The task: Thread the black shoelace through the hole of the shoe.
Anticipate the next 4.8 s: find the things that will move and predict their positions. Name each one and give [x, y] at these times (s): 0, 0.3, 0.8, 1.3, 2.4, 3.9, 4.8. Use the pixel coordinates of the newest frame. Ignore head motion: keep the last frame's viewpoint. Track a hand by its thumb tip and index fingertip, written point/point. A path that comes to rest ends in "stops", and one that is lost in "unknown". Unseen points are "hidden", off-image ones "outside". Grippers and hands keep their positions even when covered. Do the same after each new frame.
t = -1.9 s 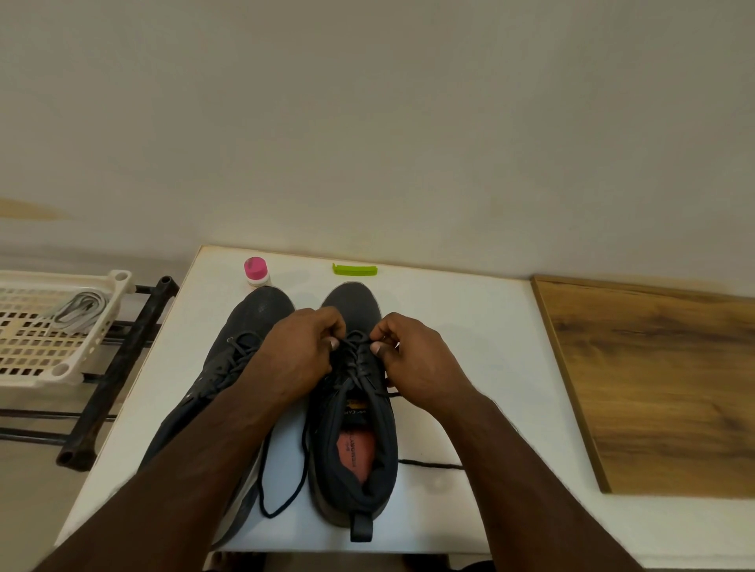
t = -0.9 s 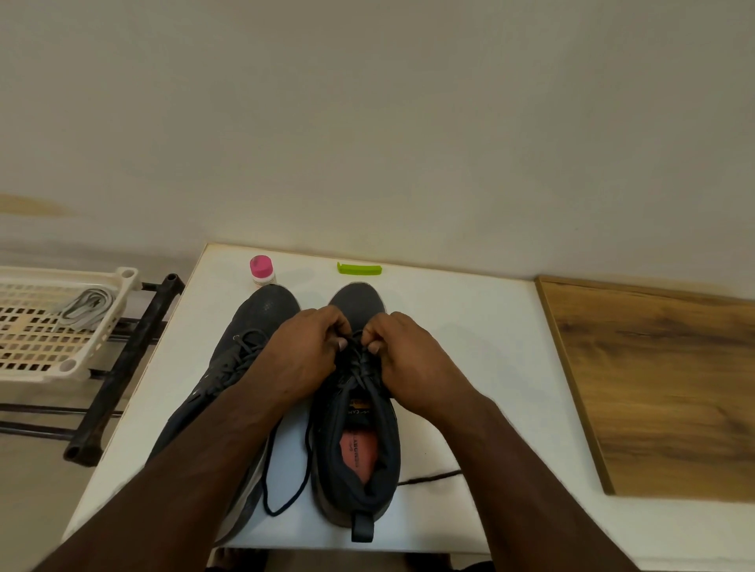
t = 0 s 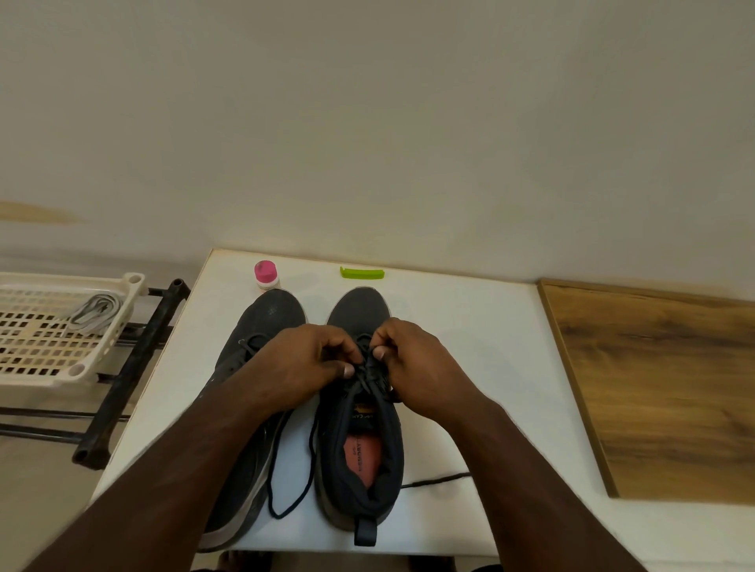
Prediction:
black shoelace: [366, 366] [367, 365] [371, 367] [370, 373] [369, 372] [370, 373] [373, 386]
dark grey sneaker: [360, 412] [360, 411] [361, 412] [359, 415] [360, 414] [361, 414] [370, 424]
left hand: [353, 367]/[362, 364] [353, 360]/[359, 361] [350, 362]/[360, 359] [354, 360]/[361, 360] [351, 361]/[358, 360] [355, 363]/[359, 361] [334, 401]/[343, 392]
right hand: [384, 345]/[378, 355] [381, 348]/[376, 354] [389, 357]/[382, 358] [387, 367]/[383, 374] [390, 368]/[381, 362] [386, 379]/[383, 372] [407, 416]/[402, 406]

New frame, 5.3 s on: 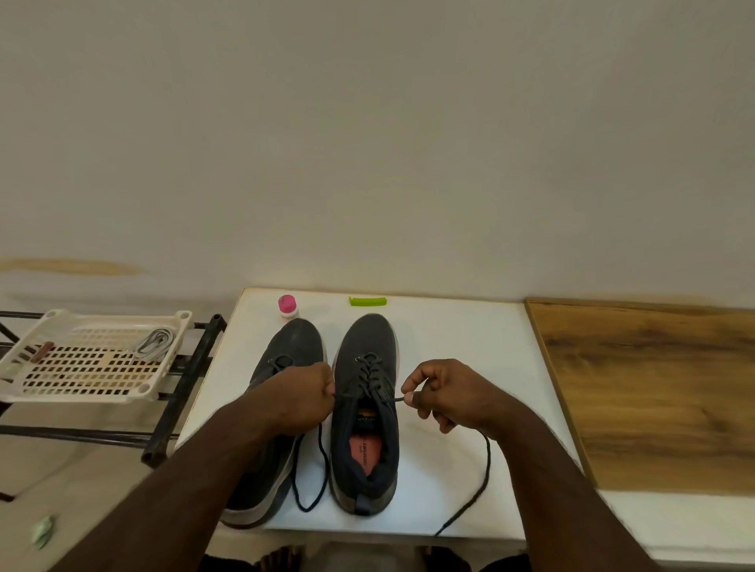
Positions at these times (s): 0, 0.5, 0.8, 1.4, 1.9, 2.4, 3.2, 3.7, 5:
black shoelace: [373, 389] [406, 377] [409, 353] [404, 292] [401, 245] [406, 239] [404, 417] [373, 390] [375, 384]
left hand: [329, 393]/[331, 394] [335, 319]/[355, 318] [302, 253]/[354, 257] [350, 167]/[376, 153] [402, 121]/[414, 126] [405, 131]/[426, 138] [300, 258]/[318, 245] [360, 401]/[363, 382] [347, 377]/[358, 365]
right hand: [408, 396]/[406, 399] [468, 279]/[438, 290] [442, 257]/[429, 248] [414, 185]/[434, 163] [411, 160]/[425, 143] [422, 158]/[427, 140] [428, 270]/[420, 269] [391, 402]/[380, 395] [399, 371]/[389, 363]

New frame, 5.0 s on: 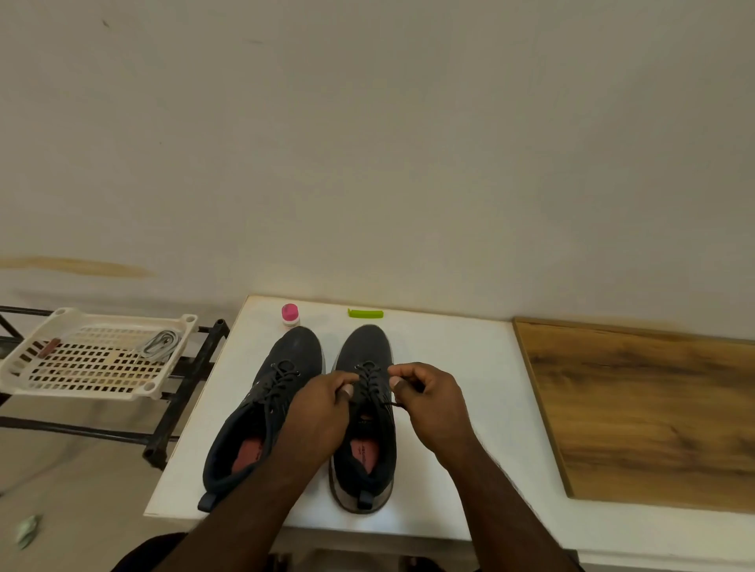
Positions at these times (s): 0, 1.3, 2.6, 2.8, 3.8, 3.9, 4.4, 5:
black shoelace: [372, 389] [402, 251] [387, 293] [385, 336] [389, 395] [380, 395] [375, 383] [376, 389]
left hand: [346, 382]/[356, 372] [405, 141]/[417, 135] [359, 306]/[368, 290] [377, 379]/[384, 363] [342, 359]/[349, 353] [351, 369]/[364, 358] [365, 383]/[374, 387] [365, 387]/[370, 397]
right hand: [395, 378]/[385, 371] [416, 159]/[430, 146] [381, 321]/[367, 338] [376, 327]/[362, 335] [407, 374]/[409, 366] [403, 378]/[402, 371] [376, 389]/[406, 345] [361, 399]/[378, 370]

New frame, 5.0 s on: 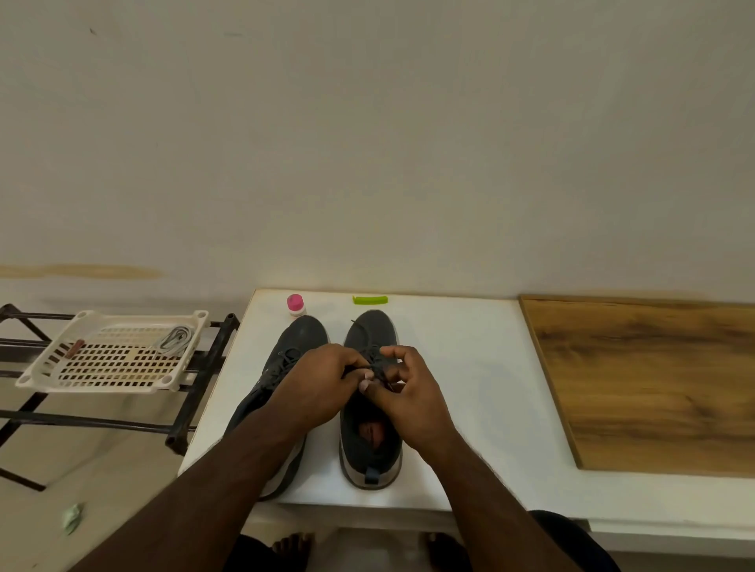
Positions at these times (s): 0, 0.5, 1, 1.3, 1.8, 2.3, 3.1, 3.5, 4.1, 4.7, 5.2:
black shoelace: [377, 370] [376, 373] [372, 367] [398, 373] [408, 341] [412, 278] [384, 263] [383, 270] [411, 317] [388, 390] [372, 372]
left hand: [367, 369]/[372, 378] [366, 367]/[366, 380] [352, 341]/[360, 336] [336, 326]/[343, 323] [357, 269]/[374, 264] [367, 198]/[387, 192] [378, 160]/[394, 168] [380, 171]/[394, 178] [343, 203]/[355, 191] [330, 378]/[342, 372] [344, 384]/[345, 392]
right hand: [363, 380]/[379, 352] [378, 384]/[385, 363] [375, 385]/[381, 348] [435, 316]/[432, 294] [429, 265]/[429, 247] [433, 174]/[449, 120] [397, 161]/[384, 159] [395, 178]/[381, 174] [443, 170]/[434, 166] [411, 364]/[408, 360] [395, 396]/[390, 372]

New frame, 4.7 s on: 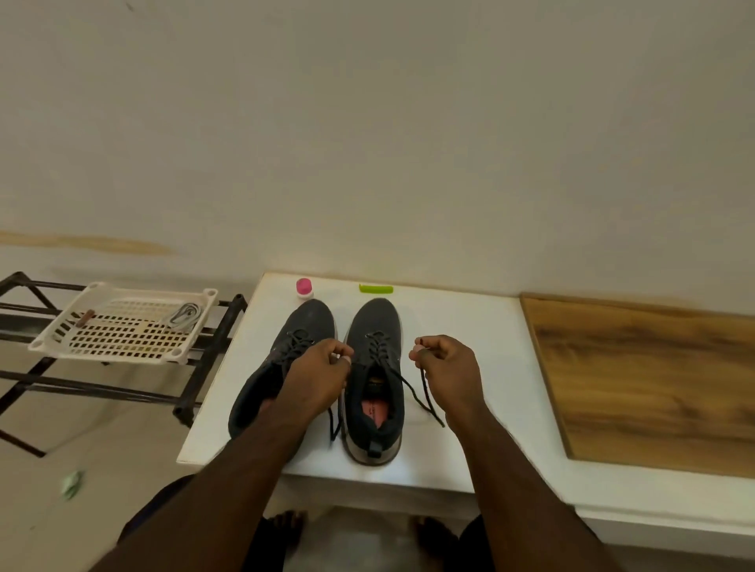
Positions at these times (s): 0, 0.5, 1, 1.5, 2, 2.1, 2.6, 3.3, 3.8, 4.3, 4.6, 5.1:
black shoelace: [393, 373] [378, 356] [388, 363] [387, 358] [376, 339] [379, 341] [379, 348] [373, 347] [387, 359] [373, 351] stops
left hand: [339, 359]/[350, 354] [351, 365]/[352, 373] [356, 351]/[356, 369] [380, 367]/[386, 365] [375, 338]/[382, 339] [374, 336]/[380, 339] [378, 360]/[373, 349] [352, 316]/[349, 302] [331, 332]/[336, 323] [347, 358]/[350, 348] [356, 365]/[362, 350] [338, 362]/[345, 366]
right hand: [416, 349]/[414, 345] [398, 380]/[395, 357] [429, 358]/[421, 365] [398, 326]/[381, 322] [396, 297]/[376, 285] [385, 344]/[377, 324] [385, 329]/[386, 324] [378, 356]/[386, 338] [398, 304]/[402, 281] [381, 357]/[375, 357] [388, 359]/[380, 363] [389, 352]/[387, 357]

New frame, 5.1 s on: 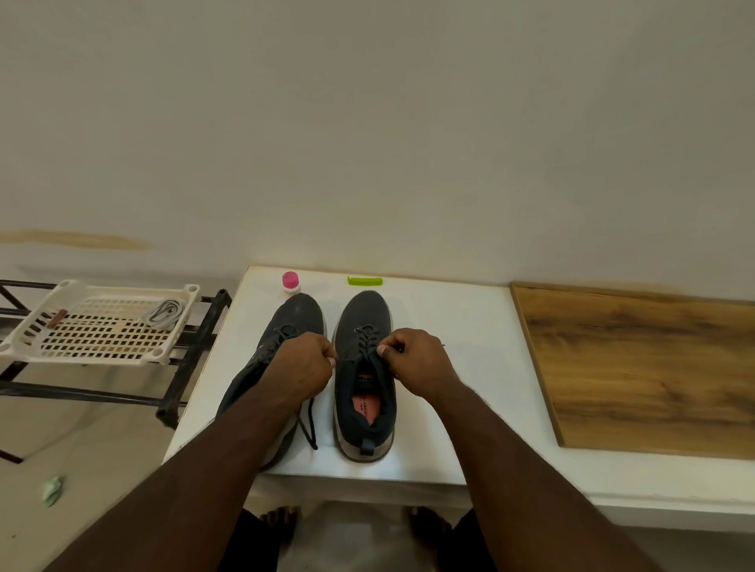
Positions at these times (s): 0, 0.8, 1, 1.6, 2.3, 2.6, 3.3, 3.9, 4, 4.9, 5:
black shoelace: [367, 347] [366, 345] [367, 344] [368, 345] [408, 285] [406, 244] [395, 213] [432, 323] [401, 366] [372, 350] [372, 349]
dark grey sneaker: [365, 375] [364, 375] [363, 376] [362, 376] [349, 426] [349, 426] [349, 426] [349, 426] [349, 426] [362, 377] [360, 376]
left hand: [328, 358]/[335, 361] [355, 342]/[364, 341] [353, 341]/[357, 343] [351, 343]/[356, 342] [307, 225]/[340, 201] [334, 178]/[345, 155] [392, 116]/[397, 118] [343, 181]/[361, 168] [332, 253]/[343, 263] [362, 359]/[357, 351] [359, 358]/[354, 355]
right hand: [380, 346]/[379, 351] [379, 345]/[376, 348] [389, 344]/[380, 348] [383, 342]/[378, 346] [447, 184]/[436, 158] [426, 158]/[442, 126] [406, 132]/[424, 118] [422, 198]/[412, 194] [406, 270]/[406, 284] [388, 358]/[390, 366] [387, 350]/[389, 361]

